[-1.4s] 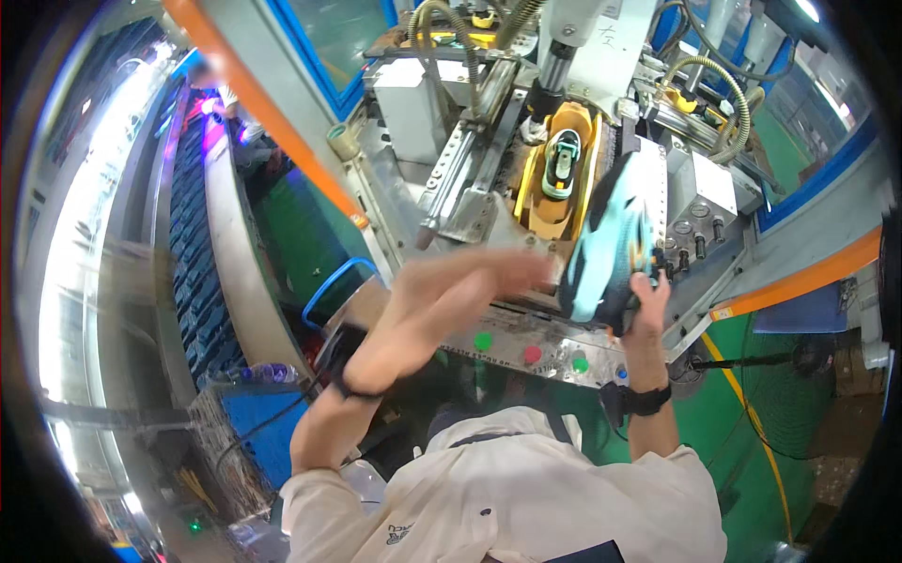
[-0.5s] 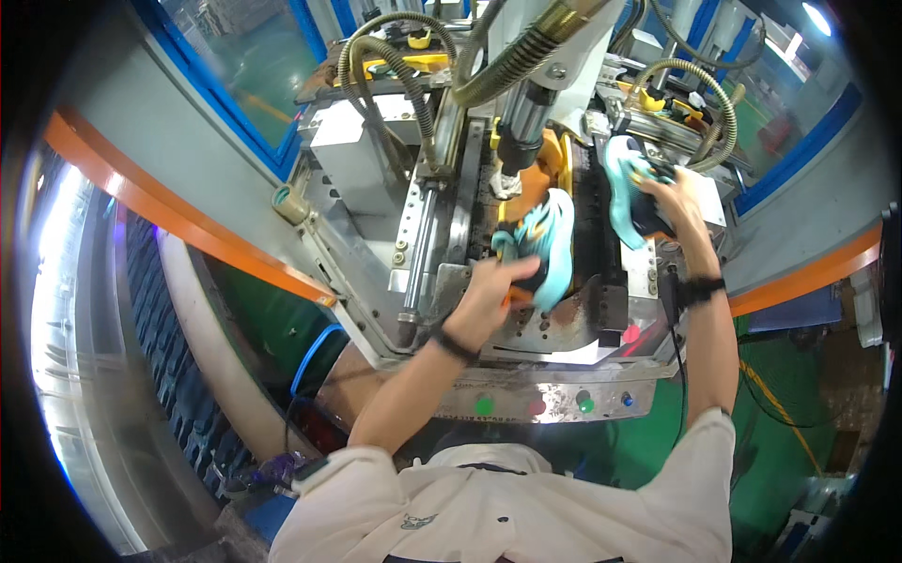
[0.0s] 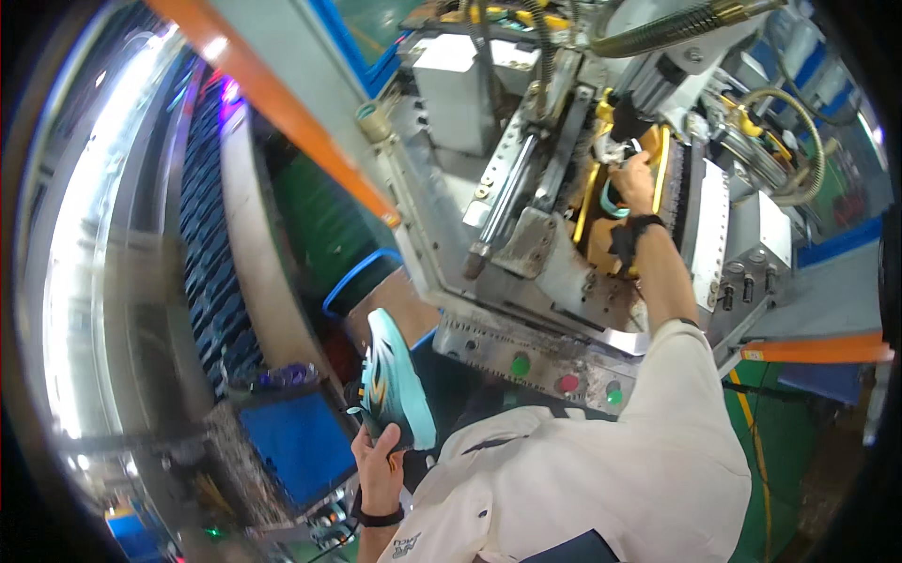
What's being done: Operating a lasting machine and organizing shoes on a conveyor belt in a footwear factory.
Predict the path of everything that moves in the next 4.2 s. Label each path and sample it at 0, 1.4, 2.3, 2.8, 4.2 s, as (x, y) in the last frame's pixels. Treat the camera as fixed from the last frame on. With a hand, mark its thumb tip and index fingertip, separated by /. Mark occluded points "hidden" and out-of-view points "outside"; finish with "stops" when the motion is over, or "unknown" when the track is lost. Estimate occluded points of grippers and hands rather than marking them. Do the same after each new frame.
teal and black sneaker: (395, 383) (367, 543) (358, 540) (358, 540) hidden
teal and black sneaker: hidden (183, 555) (175, 552) (219, 529) (745, 409)
left hand: (399, 427)/(393, 408) (370, 537)/(375, 543) (343, 505)/(333, 520) (269, 532)/(280, 500) (628, 186)/(604, 163)
right hand: (619, 168)/(643, 158) (142, 489)/(133, 479) (160, 531)/(149, 516) (200, 547)/(177, 541) (752, 435)/(766, 420)

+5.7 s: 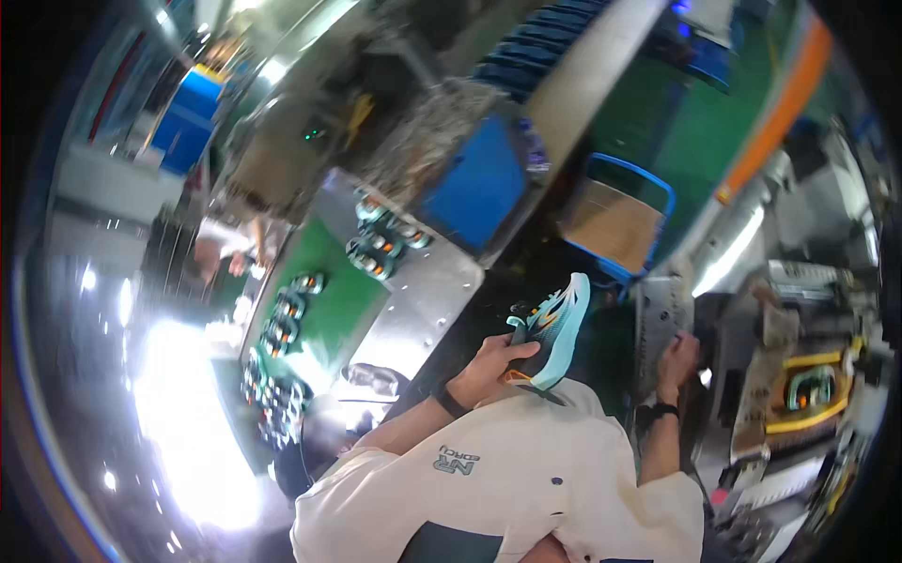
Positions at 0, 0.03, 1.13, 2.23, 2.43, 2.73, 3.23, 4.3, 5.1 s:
teal and black sneaker: (550, 334) (533, 331) (350, 291) stops
left hand: (535, 343)/(540, 347) (520, 342)/(526, 345) (366, 305)/(360, 306) (425, 391)/(424, 384) (448, 412)/(451, 406) (452, 401)/(459, 395) (439, 384)/(446, 380) (426, 375)/(430, 369) (440, 375)/(437, 364)
right hand: (675, 339)/(679, 332) (675, 337)/(679, 331) (490, 82)/(495, 83) (453, 97)/(465, 97) (463, 102)/(458, 83) (589, 264)/(586, 252) (601, 356)/(594, 349) (597, 359)/(593, 367) (603, 388)/(609, 388)

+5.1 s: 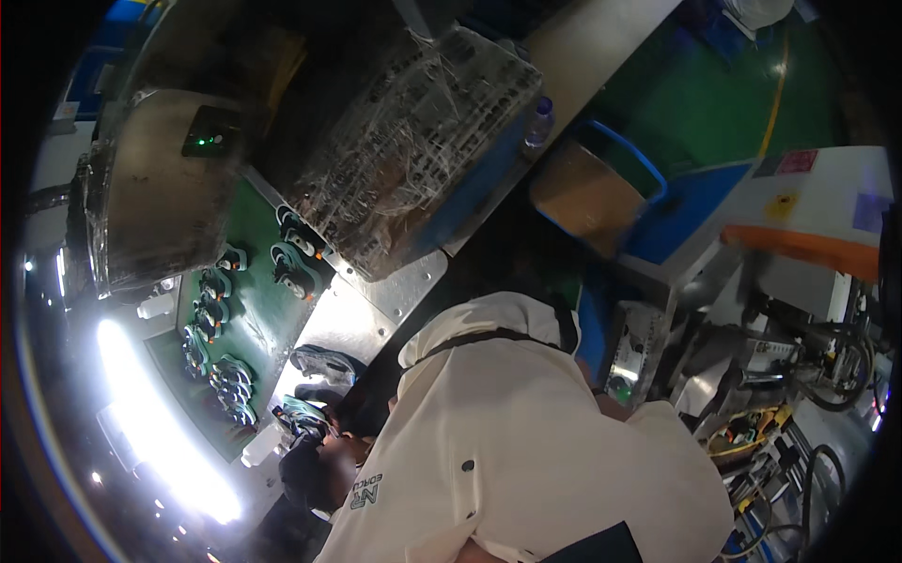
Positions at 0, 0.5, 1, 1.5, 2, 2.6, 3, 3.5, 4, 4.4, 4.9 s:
teal and black sneaker: hidden hidden hidden hidden (95, 70) (95, 70) outside hidden (405, 130) (398, 110) (367, 98)
left hand: (404, 365)/(399, 349) (395, 365)/(386, 348) (409, 295)/(406, 301) (440, 344)/(435, 349) (255, 341)/(253, 326) unknown
right hand: (558, 365)/(564, 365) (589, 316)/(585, 319) (551, 249)/(556, 246) (543, 314)/(551, 309) (576, 147)/(574, 138) (450, 81)/(450, 73) (450, 86)/(454, 77) (439, 90)/(442, 77) (435, 209)/(455, 109) (466, 178)/(462, 78) (402, 92)/(391, 25)

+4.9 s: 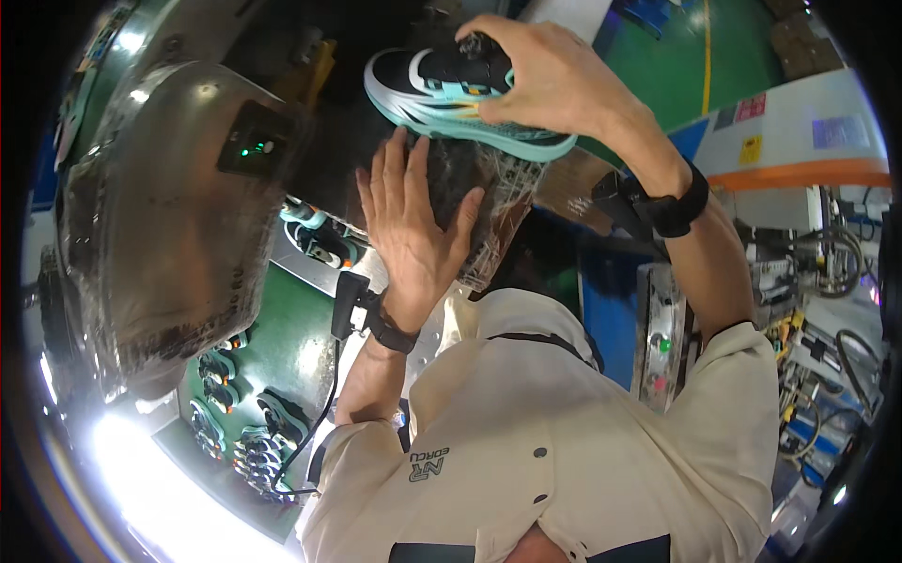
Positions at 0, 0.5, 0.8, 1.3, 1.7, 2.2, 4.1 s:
teal and black sneaker: (465, 99) (630, 135) (763, 329) (737, 443) (727, 465) (758, 350) hidden
teal and black sneaker: hidden (767, 349) (767, 349) (767, 349) (765, 335) (759, 361) (267, 298)
left hand: (475, 190)/(425, 139) (458, 190)/(417, 140) (714, 337)/(716, 280) (771, 370)/(765, 350) (753, 345)/(765, 321) (756, 368)/(753, 344) (269, 298)/(267, 298)
right hand: (486, 95)/(468, 29) (575, 152)/(628, 90) (728, 353)/(773, 323) (739, 460)/(746, 459) (735, 476)/(737, 483) (773, 352)/(772, 360) (589, 55)/(590, 45)

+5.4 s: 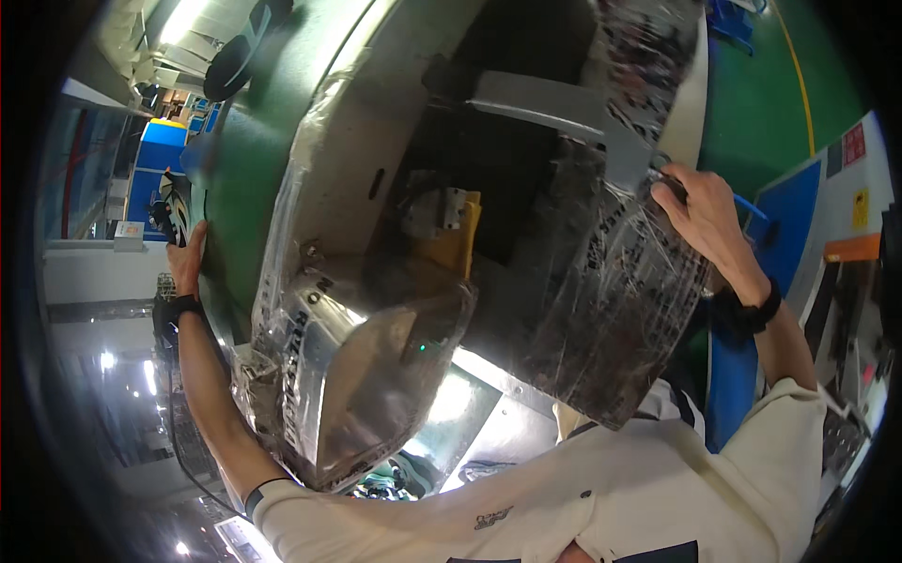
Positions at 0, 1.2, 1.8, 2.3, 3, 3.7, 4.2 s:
teal and black sneaker: (180, 208) (643, 308) (602, 277) (728, 404) hidden hidden hidden
teal and black sneaker: hidden hidden hidden hidden hidden (842, 461) (779, 422)
left hand: (201, 223)/(180, 235) (609, 327)/(565, 280) (584, 322)/(527, 279) (646, 393)/(632, 330) unknown
right hand: (659, 188)/(668, 171) (686, 349)/(693, 272) (617, 291)/(622, 222) (726, 425)/(774, 366) unknown

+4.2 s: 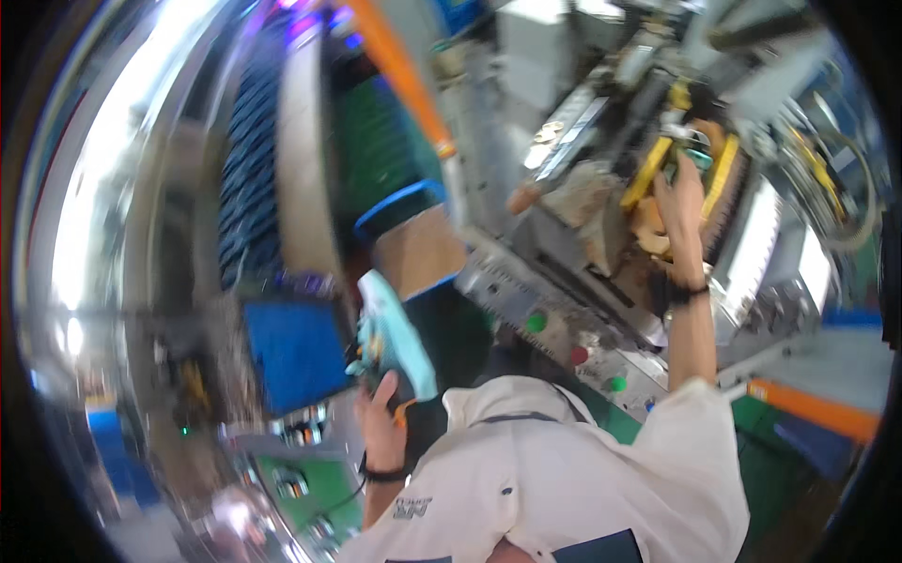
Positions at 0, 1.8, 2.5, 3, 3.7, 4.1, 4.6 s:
teal and black sneaker: (390, 342) (317, 471) (317, 471) (317, 471) hidden hidden hidden
teal and black sneaker: (132, 388) (132, 388) (140, 447) (150, 394) (283, 342) (276, 338) (349, 265)
left hand: (392, 379)/(385, 363) (181, 505)/(175, 505) (138, 443)/(146, 460) (141, 440)/(113, 428) (249, 379)/(211, 375) (239, 384)/(202, 388) (301, 362)/(306, 326)
right hand: (661, 170)/(676, 150) (243, 293)/(234, 286) (237, 319)/(225, 313) (204, 342)/(200, 309) (237, 381)/(205, 349) (234, 374)/(213, 352) (324, 358)/(324, 290)

